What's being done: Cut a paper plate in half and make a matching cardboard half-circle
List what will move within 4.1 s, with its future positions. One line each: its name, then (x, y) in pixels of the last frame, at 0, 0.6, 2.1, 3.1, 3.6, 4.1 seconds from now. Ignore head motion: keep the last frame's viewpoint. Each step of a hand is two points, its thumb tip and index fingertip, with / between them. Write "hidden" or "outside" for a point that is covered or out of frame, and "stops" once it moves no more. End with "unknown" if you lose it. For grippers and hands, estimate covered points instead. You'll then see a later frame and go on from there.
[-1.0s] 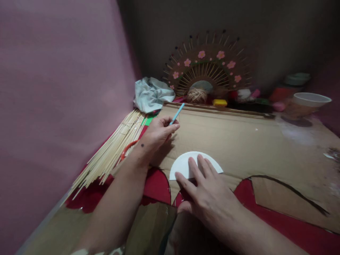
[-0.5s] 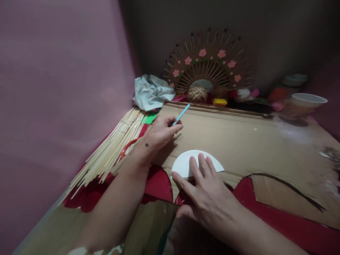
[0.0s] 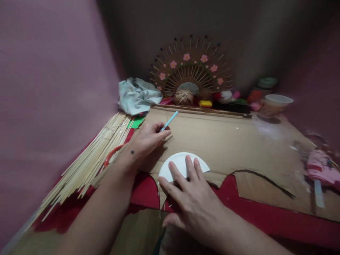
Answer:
light blue pencil: (168, 123) hidden (210, 134) (209, 140) (205, 139) (200, 135)
right hand: (163, 230)/(161, 177) (161, 226)/(160, 177) (162, 218)/(164, 174) stops

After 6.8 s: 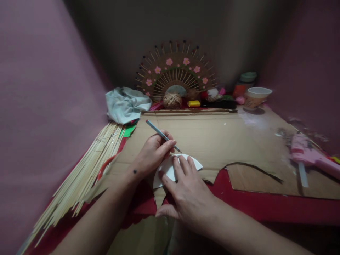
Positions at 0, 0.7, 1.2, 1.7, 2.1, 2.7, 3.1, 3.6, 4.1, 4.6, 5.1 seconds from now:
light blue pencil: (164, 137) (164, 137) (154, 140) (142, 151) (135, 160) (134, 168) (131, 176) (126, 189) (127, 201) (126, 200) (127, 207)
left hand: (177, 142)/(174, 144) (175, 141)/(173, 145) (167, 144)/(165, 148) (156, 153)/(154, 158) (149, 161)/(148, 168) (149, 167)/(148, 172) (147, 174)/(148, 178) (144, 184)/(145, 187) (146, 193)/(146, 195) (144, 192)/(146, 193) (146, 196)/(146, 198)
right hand: (154, 218)/(163, 171) (156, 217)/(164, 171) (157, 218)/(163, 171) (157, 216)/(163, 172) (159, 214)/(162, 173) (158, 212)/(161, 174) (158, 215)/(162, 174) (158, 212)/(162, 173) (158, 212)/(162, 173) (157, 224)/(158, 177) (157, 227)/(158, 177)

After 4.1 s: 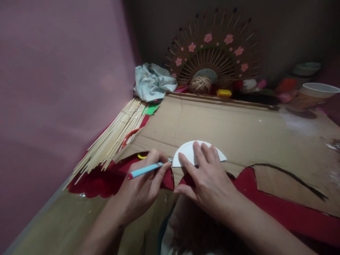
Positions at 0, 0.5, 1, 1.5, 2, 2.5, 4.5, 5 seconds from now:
light blue pencil: (151, 169) (150, 167) (151, 173) (150, 177) (145, 167) (147, 171) (180, 164) (179, 164)
left hand: (168, 166)/(168, 168) (167, 165)/(168, 166) (168, 169)/(168, 171) (168, 176)/(168, 177) (164, 166)/(166, 167) (167, 171)/(167, 173) (174, 179)/(175, 182) (174, 178)/(173, 185)
right hand: (175, 187)/(181, 154) (174, 196)/(178, 156) (173, 199)/(177, 156) (174, 200)/(175, 157) unknown

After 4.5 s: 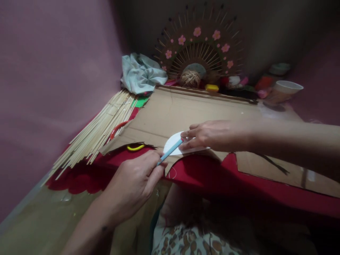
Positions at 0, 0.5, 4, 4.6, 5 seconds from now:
light blue pencil: (169, 152) (169, 152) (187, 162) (189, 159) (177, 163)
left hand: (164, 166)/(165, 169) (164, 165)/(164, 172) (202, 155)/(202, 158) (202, 152)/(203, 157) (195, 156)/(196, 157)
right hand: (196, 147)/(184, 154) (192, 142)/(178, 154) (185, 149)/(173, 153) unknown

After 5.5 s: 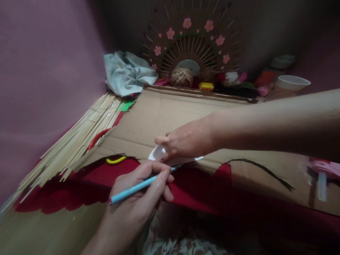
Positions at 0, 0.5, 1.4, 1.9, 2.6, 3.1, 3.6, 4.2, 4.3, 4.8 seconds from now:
light blue pencil: (145, 184) (136, 185) (124, 189) (110, 192) (78, 198) (121, 189) (100, 187) (75, 184) (65, 193) (103, 182)
left hand: (169, 172)/(170, 175) (162, 173)/(164, 174) (152, 175)/(153, 179) (139, 178)/(140, 180) (113, 181)/(116, 183) (145, 177)/(148, 178) (129, 174)/(133, 180) (112, 178)/(112, 181) (109, 177)/(110, 182) (132, 172)/(133, 178)
right hand: (161, 147)/(162, 151) (173, 157)/(156, 165) (172, 159)/(155, 170) (176, 156)/(153, 171) (178, 154)/(153, 168) (176, 156)/(152, 170) (177, 156)/(153, 169) (178, 155)/(152, 169) (177, 156)/(150, 168) (175, 158)/(154, 167)

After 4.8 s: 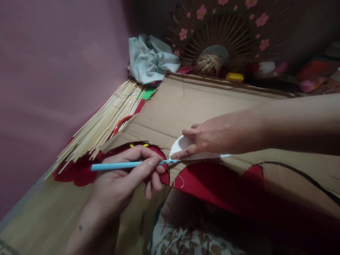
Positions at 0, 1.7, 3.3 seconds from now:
white paper plate half: (197, 148) (197, 147) (192, 139)
right hand: (201, 151)/(177, 157) (204, 149)/(179, 155) (208, 148)/(196, 148)

